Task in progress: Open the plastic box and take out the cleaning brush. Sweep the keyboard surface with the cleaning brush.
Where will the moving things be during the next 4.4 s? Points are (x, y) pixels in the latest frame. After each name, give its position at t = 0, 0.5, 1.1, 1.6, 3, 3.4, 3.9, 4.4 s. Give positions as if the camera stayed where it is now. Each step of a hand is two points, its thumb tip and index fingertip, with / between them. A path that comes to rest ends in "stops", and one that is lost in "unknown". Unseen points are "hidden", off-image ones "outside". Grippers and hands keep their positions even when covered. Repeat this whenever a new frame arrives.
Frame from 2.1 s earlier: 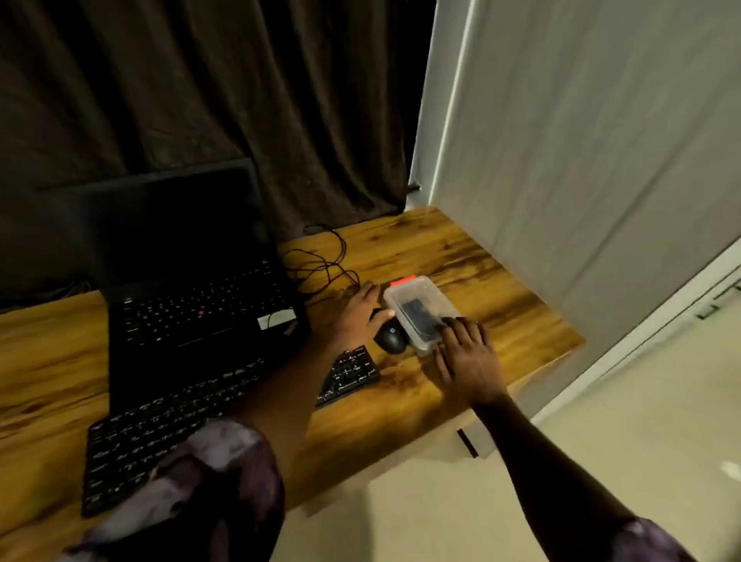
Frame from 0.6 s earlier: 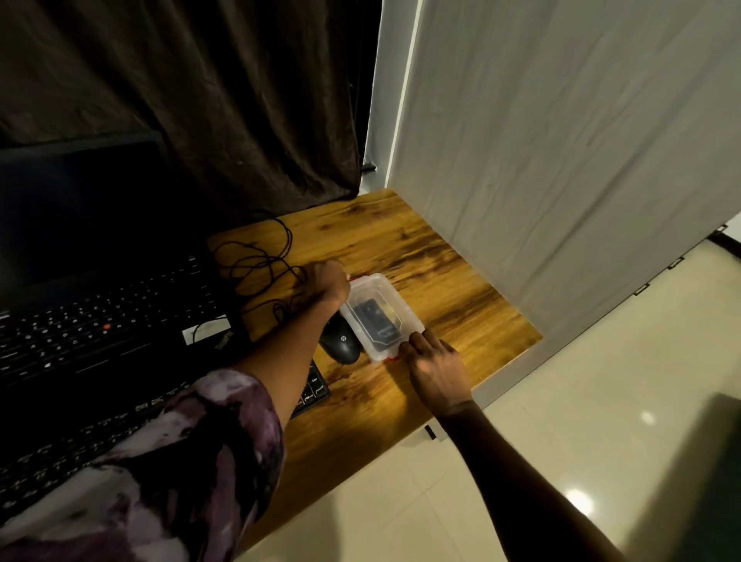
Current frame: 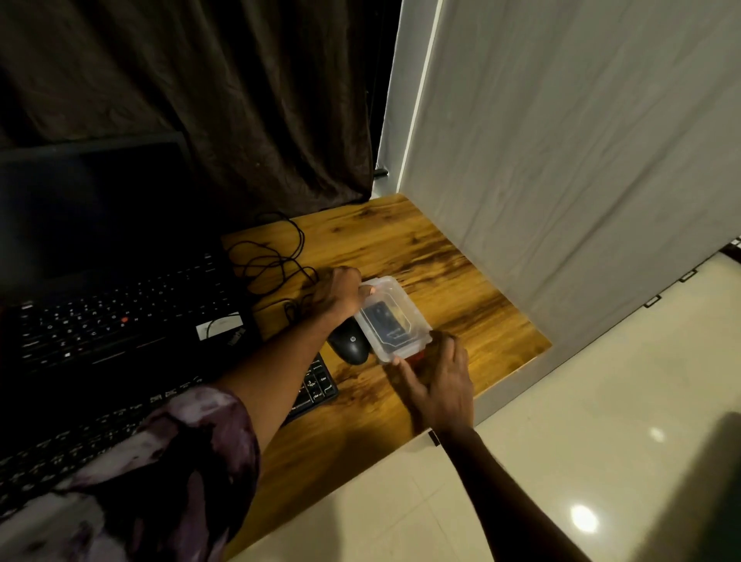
clear plastic lid: (393, 317) (402, 308) (440, 303) (443, 314) stops
black cleaning brush: (386, 326) (386, 326) (386, 326) (378, 321) (158, 389) (75, 418) (39, 414) outside
left hand: (373, 284)/(358, 288) (378, 264)/(373, 277) (362, 307)/(358, 281) (368, 317)/(358, 290) (147, 391)/(149, 369) (79, 432)/(84, 405) outside outside
right hand: (397, 360)/(431, 332) (383, 350)/(433, 304) (435, 326)/(459, 309) (373, 318)/(374, 311) (164, 385)/(156, 374) (71, 417)/(78, 409) (51, 430)/(69, 399) outside

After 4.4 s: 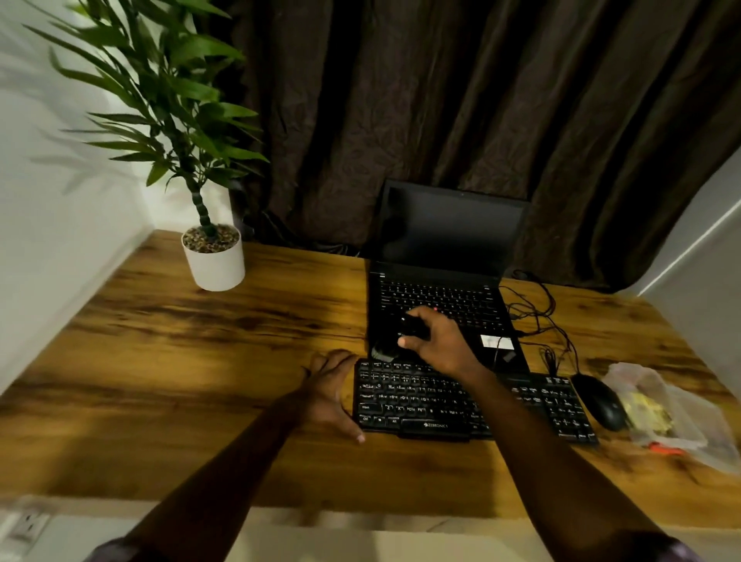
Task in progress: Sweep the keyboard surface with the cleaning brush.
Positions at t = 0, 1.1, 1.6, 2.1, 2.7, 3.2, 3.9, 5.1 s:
black cleaning brush: (396, 336) (393, 340) (400, 343) (406, 347) (409, 343) (415, 342) (438, 344) (392, 340)
left hand: (368, 439)/(359, 353) (367, 441)/(360, 353) (367, 443)/(361, 351) (364, 442)/(363, 354) (365, 438)/(365, 353) (389, 438)/(378, 351) (386, 438)/(367, 349) (377, 437)/(361, 350)
right hand: (400, 343)/(402, 322) (388, 349)/(384, 323) (401, 353)/(396, 328) (411, 357)/(402, 333) (413, 351)/(401, 330) (414, 350)/(405, 327) (439, 354)/(430, 330) (389, 350)/(382, 323)

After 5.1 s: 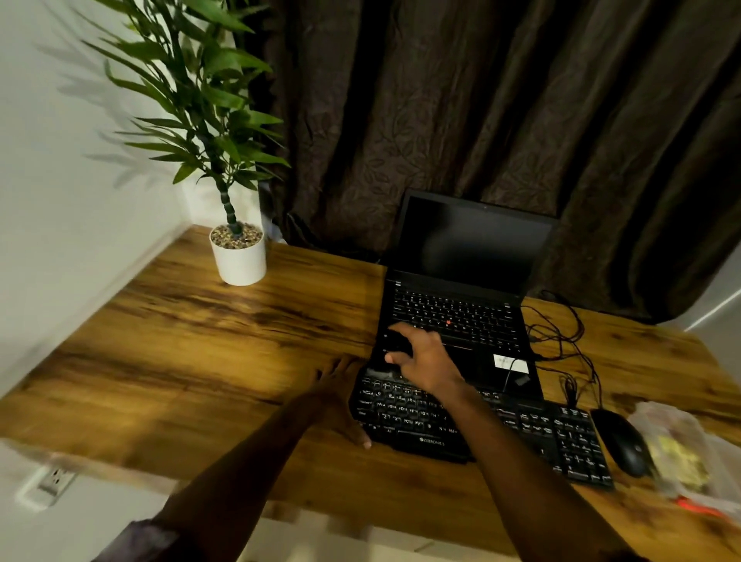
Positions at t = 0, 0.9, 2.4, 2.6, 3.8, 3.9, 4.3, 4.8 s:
black cleaning brush: (393, 349) (416, 353) (462, 366) (468, 365) (444, 359) (437, 360) (493, 370) (505, 375)
right hand: (390, 358)/(386, 331) (413, 365)/(410, 336) (467, 373)/(460, 346) (470, 373)/(464, 346) (445, 371)/(436, 345) (439, 370)/(429, 345) (497, 379)/(494, 349) (506, 384)/(504, 355)

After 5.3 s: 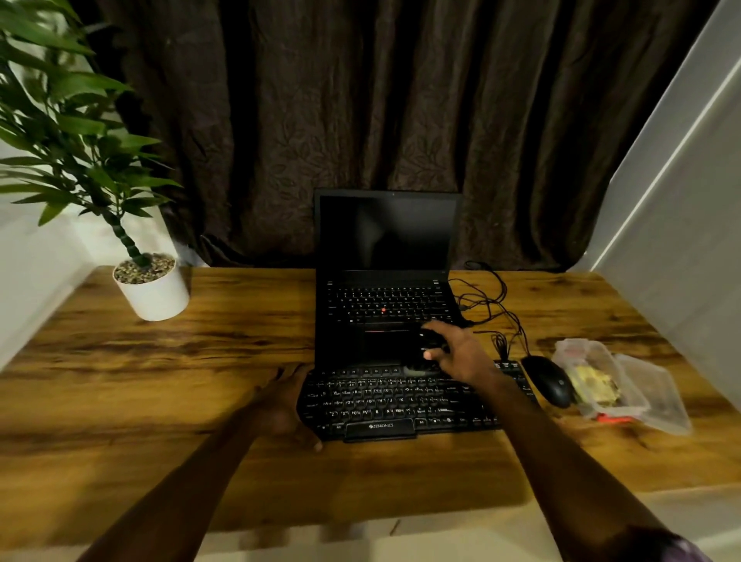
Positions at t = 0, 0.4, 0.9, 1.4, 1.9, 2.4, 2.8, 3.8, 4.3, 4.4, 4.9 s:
black cleaning brush: (424, 348) (417, 346) (432, 346) (450, 346) (427, 345) (404, 349) (421, 347) (312, 348) (332, 352) (317, 354) (319, 356)
left hand: (320, 454)/(316, 362) (323, 454)/(315, 360) (323, 454)/(315, 361) (314, 452)/(307, 360) (304, 446)/(307, 362) stops
right hand: (433, 354)/(420, 332) (422, 354)/(410, 331) (438, 351)/(425, 329) (452, 355)/(446, 329) (434, 355)/(425, 331) (406, 361)/(399, 338) (427, 361)/(415, 335) (318, 355)/(303, 333) (327, 360)/(319, 335) (314, 363)/(303, 338) (322, 364)/(309, 344)

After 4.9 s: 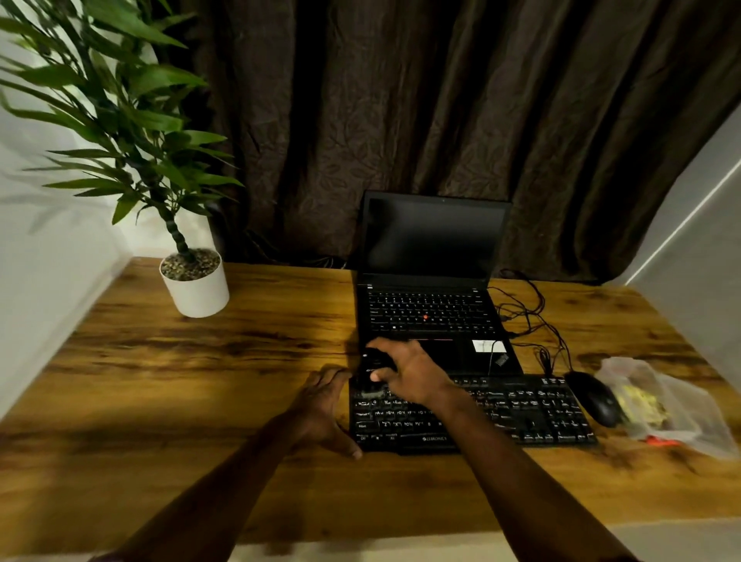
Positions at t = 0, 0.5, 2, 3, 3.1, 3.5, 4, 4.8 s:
black cleaning brush: (374, 366) (375, 366) (416, 367) (420, 367) (430, 367) (442, 370) (483, 369) (484, 370)
left hand: (366, 458)/(351, 367) (366, 461)/(352, 367) (376, 462)/(363, 368) (396, 464)/(375, 370) (391, 463)/(374, 370) (387, 458)/(372, 367) stops
right hand: (376, 374)/(363, 353) (374, 373)/(362, 348) (416, 378)/(403, 352) (427, 373)/(419, 344) (431, 375)/(423, 344) (445, 380)/(434, 348) (486, 377)/(476, 347) (489, 379)/(477, 352)

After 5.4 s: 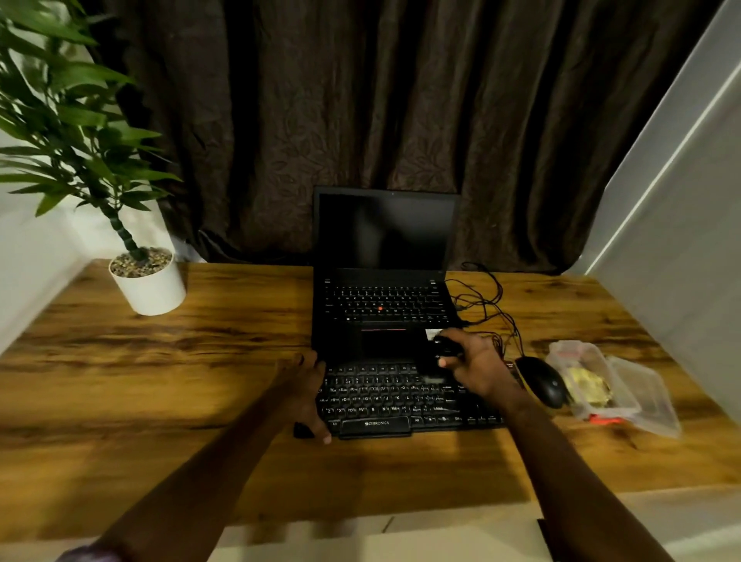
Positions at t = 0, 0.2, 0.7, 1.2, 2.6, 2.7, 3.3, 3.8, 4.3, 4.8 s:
black cleaning brush: (440, 356) (433, 355) (409, 359) (413, 356) (334, 362) (324, 363) (303, 370) (327, 366) stops
left hand: (329, 442)/(323, 359) (329, 442)/(323, 358) (330, 440)/(322, 355) (305, 444)/(305, 353) (298, 444)/(291, 344) stops
right hand: (447, 366)/(435, 337) (439, 364)/(427, 337) (415, 367)/(404, 342) (419, 365)/(411, 337) (334, 374)/(333, 342) (324, 373)/(324, 344) (302, 378)/(293, 353) (328, 373)/(321, 344) stops

